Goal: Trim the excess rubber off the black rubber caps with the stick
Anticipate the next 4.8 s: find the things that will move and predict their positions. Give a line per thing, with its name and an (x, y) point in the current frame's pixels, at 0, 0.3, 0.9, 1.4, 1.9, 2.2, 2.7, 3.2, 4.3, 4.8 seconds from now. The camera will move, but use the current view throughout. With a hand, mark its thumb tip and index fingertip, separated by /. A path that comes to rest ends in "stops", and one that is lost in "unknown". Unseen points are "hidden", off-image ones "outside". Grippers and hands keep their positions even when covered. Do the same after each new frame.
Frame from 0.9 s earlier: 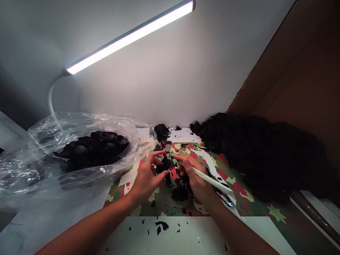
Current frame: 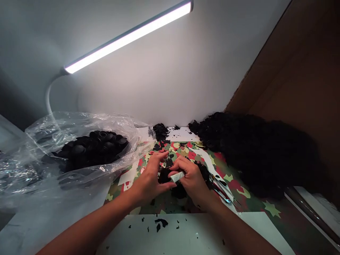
white stick: (177, 176) (180, 168) (177, 171) (174, 173) (175, 156) (168, 152) (188, 148) (181, 154) hidden (172, 162)
black rubber cap: (165, 176) (165, 169) (165, 171) (163, 172) (163, 168) (160, 164) (162, 165) (158, 164) (164, 156) (160, 163)
left hand: (172, 181)/(170, 154) (172, 177)/(170, 167) (171, 175)/(167, 170) (171, 179)/(170, 171) (167, 170)/(166, 173) (165, 165)/(162, 169) (167, 170)/(164, 168) (165, 167)/(162, 160) (163, 159)/(160, 159) (167, 168)/(163, 161)
right hand: (173, 172)/(171, 175) (173, 165)/(176, 172) (170, 166)/(171, 168) (176, 172)/(172, 175) (173, 164)/(171, 166) (170, 160)/(169, 161) (182, 151)/(184, 154) (166, 158)/(168, 165) (164, 165)/(163, 168) (164, 163)/(165, 159)

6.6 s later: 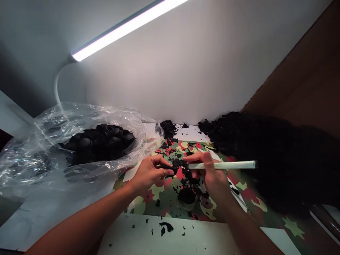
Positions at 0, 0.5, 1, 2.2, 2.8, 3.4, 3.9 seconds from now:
white stick: (222, 166) (207, 186) (201, 198) (188, 187) (216, 175) (222, 183) (216, 189)
black rubber cap: (170, 169) (168, 172) (168, 173) (167, 173) (168, 169) (170, 164) (172, 162)
left hand: (175, 172)/(169, 170) (174, 173)/(168, 171) (173, 174)/(167, 172) (174, 178)/(166, 175) (174, 173)/(170, 167) (169, 165)/(170, 157) (169, 163)/(170, 155)
right hand: (201, 152)/(184, 159) (177, 174)/(180, 180) (177, 176)/(176, 183) (180, 165)/(176, 170) (189, 156)/(185, 159) (190, 156)/(184, 153) (183, 165)/(185, 173)

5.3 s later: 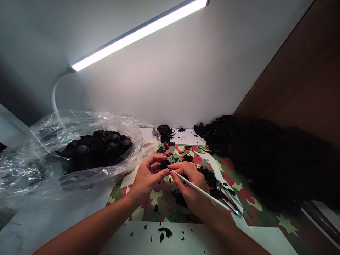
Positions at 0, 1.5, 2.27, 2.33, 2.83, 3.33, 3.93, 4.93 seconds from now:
white stick: (201, 191) (226, 181) (228, 188) (230, 189) (249, 186) (240, 168) (201, 158) (199, 173)
black rubber cap: (165, 166) (168, 165) (170, 171) (171, 172) (168, 167) stops
small metal snips: (229, 203) (229, 203) (231, 196) (231, 195) (232, 190) (237, 184) (189, 163) (182, 179)
left hand: (170, 170)/(165, 161) (166, 167)/(167, 157) (172, 177)/(171, 162) (172, 179)/(172, 163) (167, 171)/(169, 159) (168, 171)/(168, 159) (169, 173)/(168, 158) (170, 176)/(170, 157)
right hand: (173, 171)/(175, 180) (223, 178)/(219, 180) (224, 197)/(226, 194) (224, 201)/(225, 196) (238, 193)/(237, 195) (246, 178)/(245, 175) (195, 160)/(189, 156) (180, 182)/(178, 173)

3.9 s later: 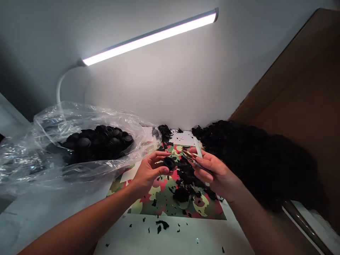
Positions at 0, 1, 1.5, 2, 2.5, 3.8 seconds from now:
white stick: (200, 156) (197, 170) (193, 174) (190, 176) (190, 181) (191, 181)
small metal snips: (191, 159) (183, 173) (180, 174) (177, 174) stops
right hand: (196, 157)/(189, 154) (179, 177)/(178, 169) (179, 179)/(176, 175) (177, 177)/(174, 178) stops

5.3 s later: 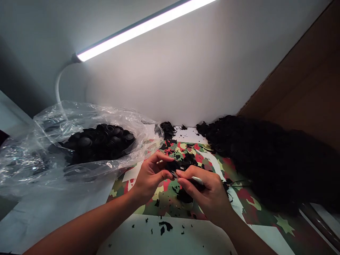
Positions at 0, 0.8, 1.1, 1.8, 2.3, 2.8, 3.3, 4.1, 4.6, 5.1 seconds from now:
white stick: (197, 181) (195, 184) (196, 184) (198, 182) (216, 160) (206, 172) (197, 189) (198, 190) (197, 194) (201, 178)
small metal snips: (178, 176) (178, 176) (178, 177) (178, 175) (208, 157) (191, 167) (183, 176) (182, 176) (181, 176) (183, 173)
left hand: (175, 174)/(171, 162) (176, 176)/(171, 164) (177, 177)/(172, 166) (178, 178)/(171, 165) (179, 179)/(172, 162) (174, 172)/(174, 161) (178, 176)/(178, 163) stops
right hand: (180, 178)/(181, 187) (181, 180)/(181, 188) (180, 180)/(183, 190) (181, 177)/(180, 186) (201, 158)/(191, 165) (189, 171)/(183, 163) (188, 182)/(178, 174) (185, 181)/(176, 176) (184, 181)/(176, 177) (183, 176)/(176, 172)

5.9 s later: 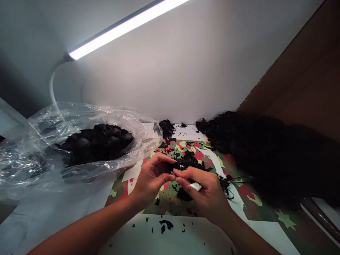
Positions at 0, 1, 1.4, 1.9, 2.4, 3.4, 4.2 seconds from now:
white stick: (195, 186) (214, 155) (209, 182) (224, 164) (209, 189) (205, 159) (178, 171)
black rubber cap: (185, 194) (185, 194) (185, 194) (170, 165) (168, 165) (177, 175) (165, 167)
small metal snips: (176, 176) hidden hidden (229, 209) stops
right hand: (180, 179)/(172, 177) (203, 153)/(202, 157) (208, 193)/(213, 190) (219, 152)/(194, 163) (181, 174)/(184, 182) (201, 151)/(200, 156) (173, 170)/(174, 172)

